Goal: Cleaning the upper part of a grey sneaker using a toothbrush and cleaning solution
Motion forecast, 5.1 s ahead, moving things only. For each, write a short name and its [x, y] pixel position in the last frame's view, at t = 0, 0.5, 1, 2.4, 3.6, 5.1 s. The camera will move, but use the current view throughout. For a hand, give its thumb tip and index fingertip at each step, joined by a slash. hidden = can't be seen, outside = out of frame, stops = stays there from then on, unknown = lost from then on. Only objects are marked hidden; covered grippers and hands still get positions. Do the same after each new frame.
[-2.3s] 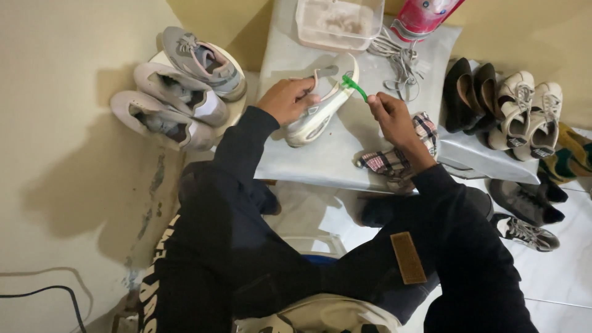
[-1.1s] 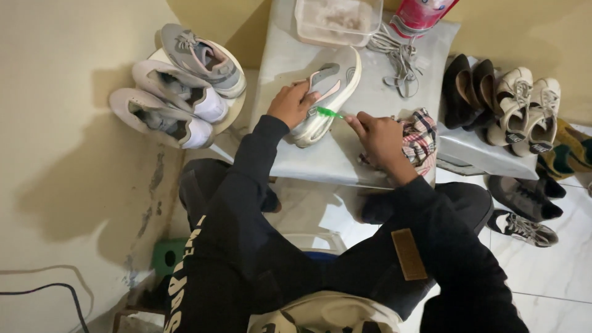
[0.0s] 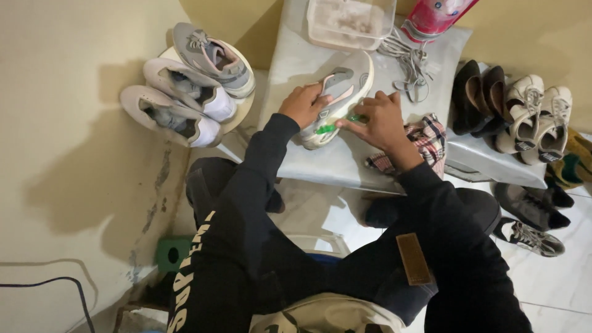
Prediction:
green toothbrush: [340, 124] [358, 106] [342, 121] [347, 109] [345, 116] [362, 104]
right hand: [334, 126]/[360, 122] [354, 107]/[375, 107] [335, 123]/[360, 121] [339, 112]/[367, 107] [338, 120]/[365, 113] [356, 106]/[381, 108]

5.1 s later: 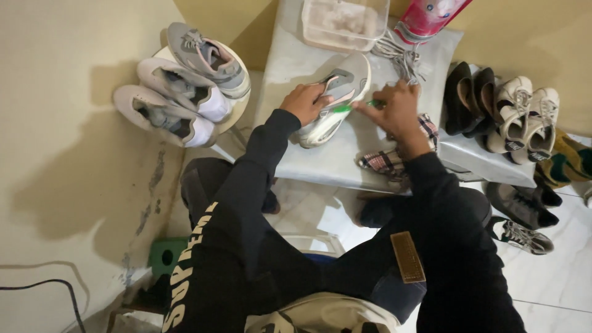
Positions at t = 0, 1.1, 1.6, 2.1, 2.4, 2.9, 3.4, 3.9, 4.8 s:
green toothbrush: [357, 105] [342, 124] [345, 115] [350, 112] [355, 106] [344, 115] [357, 106] [363, 104] [352, 118]
right hand: [351, 107]/[376, 109] [334, 126]/[356, 122] [339, 118]/[363, 115] [343, 114]/[367, 114] [349, 107]/[372, 110] [337, 119]/[363, 115] [352, 109]/[380, 110] [358, 104]/[381, 108] [346, 120]/[373, 121]

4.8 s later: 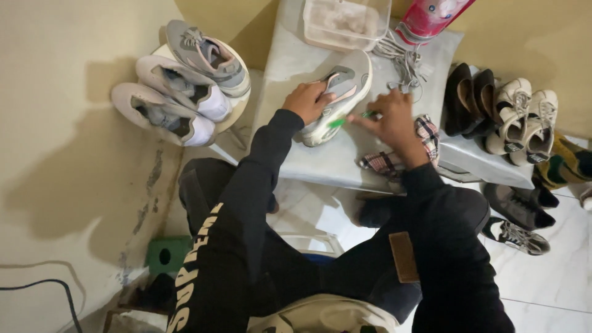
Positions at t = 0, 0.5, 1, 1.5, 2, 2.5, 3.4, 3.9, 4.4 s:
green toothbrush: [352, 118] [355, 113] [349, 117] [357, 113] [366, 109] [351, 120] [335, 128] [338, 127] [342, 124]
right hand: [347, 120]/[374, 122] [350, 115]/[375, 119] [345, 118]/[371, 121] [352, 117]/[380, 118] [359, 110]/[388, 114] [345, 123]/[372, 122] [329, 129]/[357, 128] [333, 130]/[360, 131] [337, 126]/[365, 127]

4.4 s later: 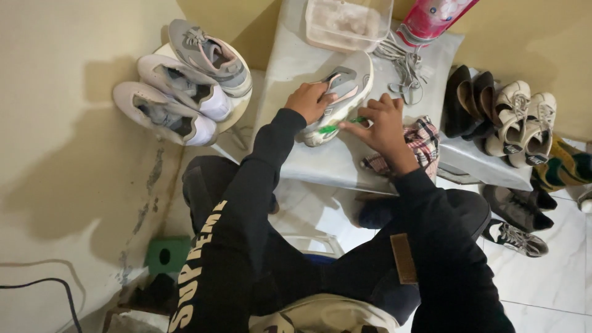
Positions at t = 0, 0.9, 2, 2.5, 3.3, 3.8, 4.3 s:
green toothbrush: [343, 125] [369, 102] [344, 133] [363, 118] [363, 122] [359, 122] [335, 136]
right hand: [338, 127]/[366, 127] [366, 102]/[388, 114] [343, 133]/[363, 134] [362, 121]/[386, 125] [360, 126]/[384, 122] [356, 124]/[382, 123] [330, 140]/[359, 132]

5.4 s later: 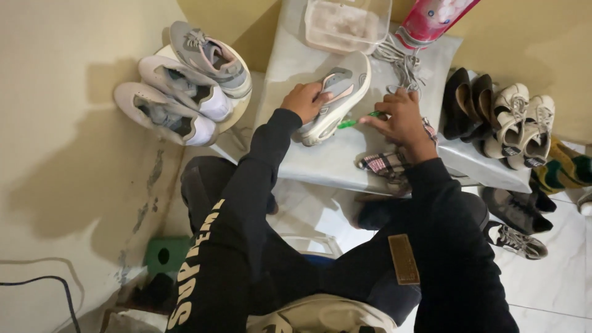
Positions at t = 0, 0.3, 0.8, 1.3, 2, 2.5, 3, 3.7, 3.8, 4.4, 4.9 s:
green toothbrush: [362, 118] [356, 116] [356, 116] [347, 128] [348, 123] [332, 136] [334, 137] [337, 130] [349, 126] [358, 120] [363, 110]
right hand: [359, 121]/[384, 121] [353, 118]/[375, 115] [351, 119]/[378, 116] [341, 131]/[369, 125] [343, 128]/[371, 120] [325, 139]/[353, 131] [327, 142]/[356, 132] [332, 133]/[361, 128] [344, 129]/[373, 125] [353, 122]/[382, 119] [360, 112]/[389, 110]

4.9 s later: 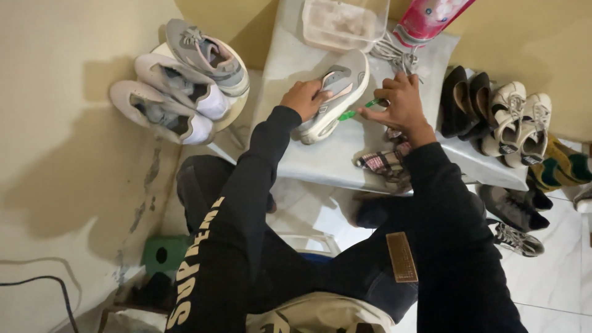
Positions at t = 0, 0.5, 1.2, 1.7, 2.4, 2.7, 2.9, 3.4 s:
green toothbrush: [361, 109] [359, 110] [353, 117] [352, 118] [376, 21] [369, 19] stops
left hand: [331, 93]/[319, 99] [330, 93]/[317, 99] [332, 93]/[318, 100] [330, 93]/[318, 100] [326, 93]/[311, 101] [331, 96]/[317, 102] [329, 93]/[323, 95] [338, 109]/[319, 90]
right hand: [358, 111]/[386, 109] [356, 113]/[384, 109] [348, 121]/[376, 115] [348, 122]/[375, 115] [388, 20]/outside [385, 19]/[383, 8] [380, 26]/[376, 24] [383, 24]/[384, 24]

